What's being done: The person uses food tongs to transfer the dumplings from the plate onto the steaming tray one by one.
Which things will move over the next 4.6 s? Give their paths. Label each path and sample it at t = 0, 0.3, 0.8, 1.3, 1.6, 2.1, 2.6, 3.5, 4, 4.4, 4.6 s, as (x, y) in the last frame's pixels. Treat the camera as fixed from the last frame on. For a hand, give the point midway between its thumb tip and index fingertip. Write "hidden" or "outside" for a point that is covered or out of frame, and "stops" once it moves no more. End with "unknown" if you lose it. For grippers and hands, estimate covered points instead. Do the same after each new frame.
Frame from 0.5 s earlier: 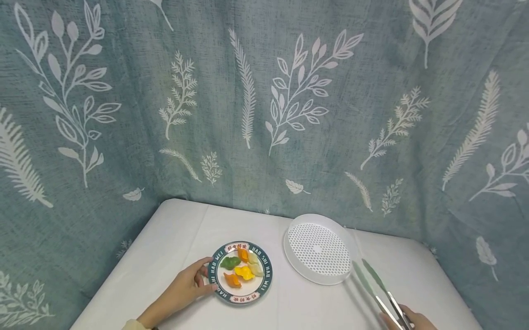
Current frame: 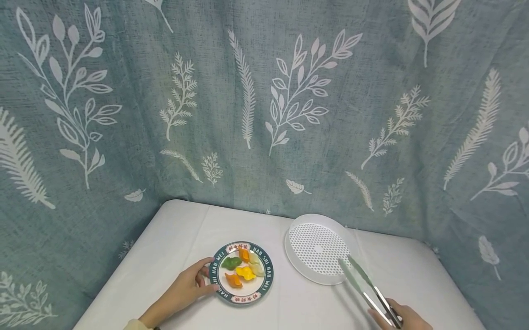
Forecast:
metal food tongs with green tips: (370, 292) (358, 290) (338, 286) (321, 286) (311, 287) (297, 289) (285, 288) (285, 285) (284, 285) (281, 281) (279, 282)

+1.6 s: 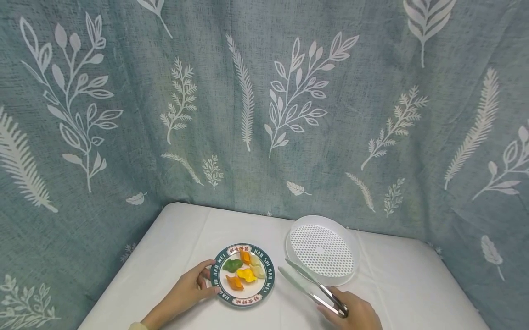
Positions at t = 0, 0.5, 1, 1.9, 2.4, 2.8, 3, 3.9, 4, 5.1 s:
metal food tongs with green tips: (312, 289) (298, 291) (286, 290) (286, 287) (285, 287) (282, 283) (280, 284) (282, 284) (283, 284) (310, 268)
pale white dumpling: (258, 271) (258, 271) (258, 271) (261, 274) (261, 274) (260, 272) (258, 271) (258, 269) (259, 267) (283, 246)
right hand: (325, 293) (313, 296) (303, 295) (300, 292) (302, 292) (300, 290) (297, 290) (297, 291) (299, 289) (324, 273)

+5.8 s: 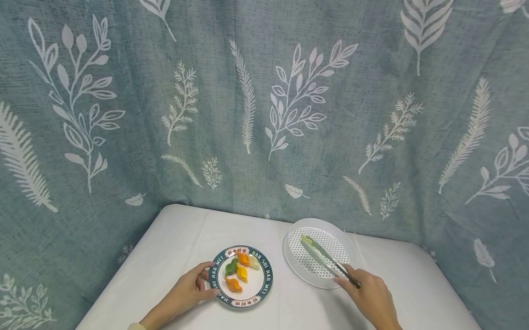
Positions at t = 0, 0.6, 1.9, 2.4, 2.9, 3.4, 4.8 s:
metal food tongs with green tips: (331, 261) (345, 259) (353, 255) (341, 257) (321, 263) (303, 272) (276, 276)
pale white dumpling: (307, 240) (325, 240) stops
right hand: (343, 267) (356, 265) (361, 263) (350, 263) (335, 268) (317, 277) (292, 281)

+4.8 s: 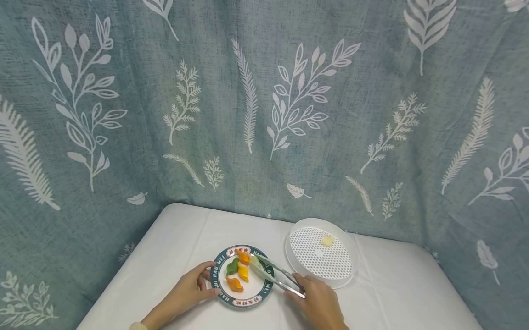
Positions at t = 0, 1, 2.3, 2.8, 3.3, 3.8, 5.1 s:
metal food tongs with green tips: (278, 276) (281, 269) (315, 261) (327, 256) (333, 253) (334, 254) (317, 258)
pale white dumpling: (255, 261) (259, 252) (291, 240) (305, 235) (313, 235) (315, 238) (315, 242)
right hand: (293, 281) (296, 274) (329, 266) (339, 262) (344, 260) (346, 262) (331, 265)

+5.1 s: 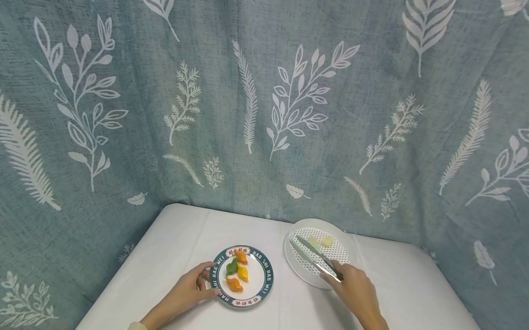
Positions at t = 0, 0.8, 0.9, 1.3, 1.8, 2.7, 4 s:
metal food tongs with green tips: (317, 258) (291, 275) (286, 277) (277, 286) (272, 291) (266, 288) (282, 281)
yellow dumpling: (242, 272) (242, 272) (242, 272) (242, 272) (242, 272) (243, 271) (256, 261)
right hand: (330, 265) (306, 280) (302, 283) (292, 292) (288, 296) (282, 292) (296, 285)

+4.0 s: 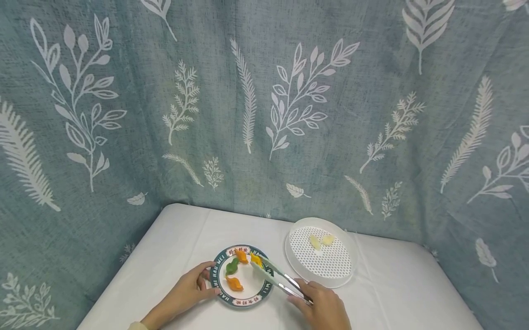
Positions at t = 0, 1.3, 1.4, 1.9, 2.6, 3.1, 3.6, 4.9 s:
metal food tongs with green tips: (283, 280) (314, 262) (315, 261) (321, 259) (325, 256) (325, 257) (330, 257) (284, 285)
yellow dumpling: (256, 260) (290, 240) (292, 239) (300, 238) (307, 239) (308, 241) (307, 247) (307, 247)
right hand: (296, 284) (326, 267) (328, 266) (332, 265) (337, 264) (337, 264) (341, 263) (297, 291)

